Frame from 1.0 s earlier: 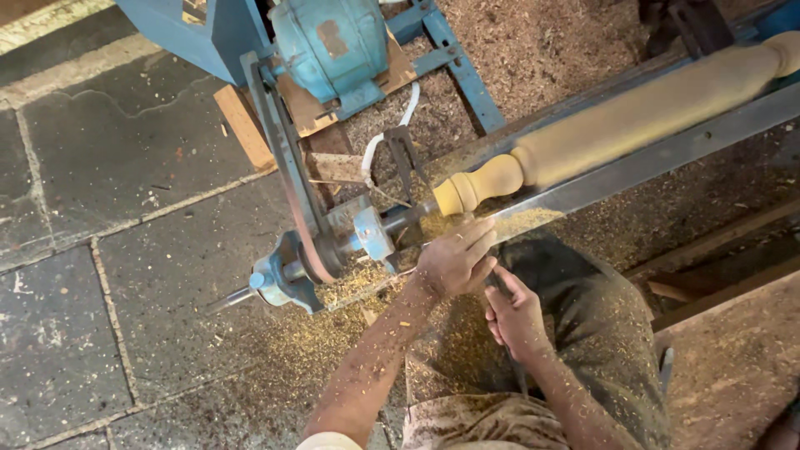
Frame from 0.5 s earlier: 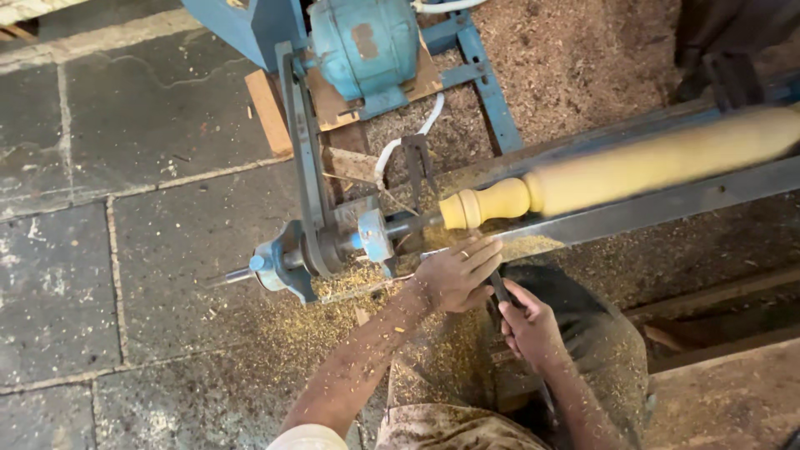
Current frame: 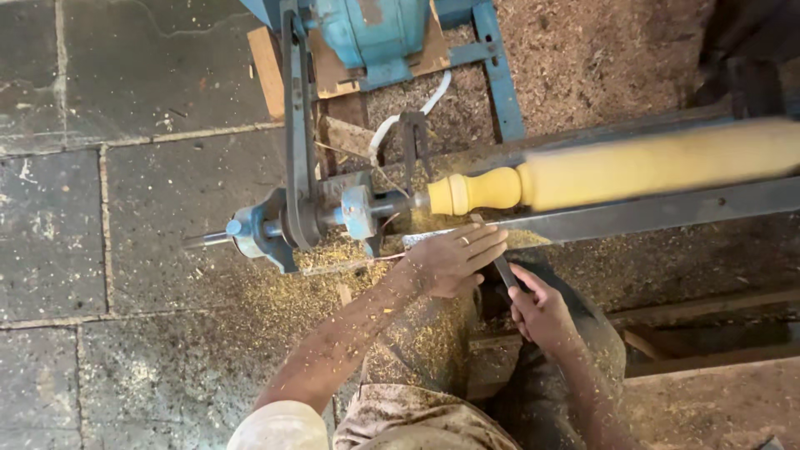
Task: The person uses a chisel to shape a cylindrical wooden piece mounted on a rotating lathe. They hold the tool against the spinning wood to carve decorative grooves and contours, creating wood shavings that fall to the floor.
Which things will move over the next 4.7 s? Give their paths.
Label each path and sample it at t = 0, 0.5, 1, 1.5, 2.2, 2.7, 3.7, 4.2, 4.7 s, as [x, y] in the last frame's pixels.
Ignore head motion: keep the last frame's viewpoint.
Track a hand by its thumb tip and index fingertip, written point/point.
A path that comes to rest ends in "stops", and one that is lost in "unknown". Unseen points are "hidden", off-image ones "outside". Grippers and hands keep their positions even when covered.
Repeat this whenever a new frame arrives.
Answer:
long metal chisel: [514, 288] [512, 287] [452, 306] [451, 301] [449, 296] [449, 296] [446, 299] [446, 297] [462, 299]
left hand: [478, 281]/[502, 240] [478, 275]/[497, 239] [459, 264]/[471, 243] [457, 261]/[471, 243] [461, 261]/[472, 242] [461, 260]/[471, 241] [463, 267]/[475, 249] [456, 267]/[477, 246] [463, 261]/[473, 248]
right hand: [511, 291]/[508, 268] [502, 289]/[506, 261] [451, 312]/[460, 282] [446, 310]/[461, 283] [443, 307]/[461, 282] [442, 308]/[459, 280] [444, 296]/[438, 292] [443, 295]/[437, 289] [459, 301]/[455, 287]

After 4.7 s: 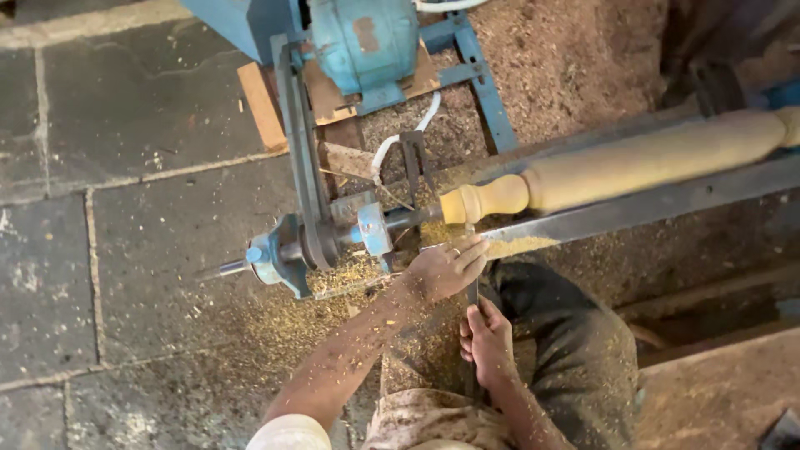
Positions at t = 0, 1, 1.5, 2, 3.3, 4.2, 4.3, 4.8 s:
long metal chisel: [474, 306] [508, 293] [520, 280] [531, 269] [523, 277] [507, 288] [503, 290] [488, 298]
left hand: [472, 268]/[480, 255] [471, 272]/[495, 249] [470, 267]/[499, 244] [467, 268]/[498, 243] [478, 282]/[508, 243] [488, 277]/[493, 254] [487, 277]/[492, 257] [484, 277]/[486, 258]
right hand: [470, 308]/[463, 296] [507, 303]/[495, 291] [523, 291]/[509, 283] [536, 278]/[526, 270] [519, 284]/[507, 263] [501, 294]/[502, 271] [498, 295]/[501, 272] [477, 302]/[485, 278]

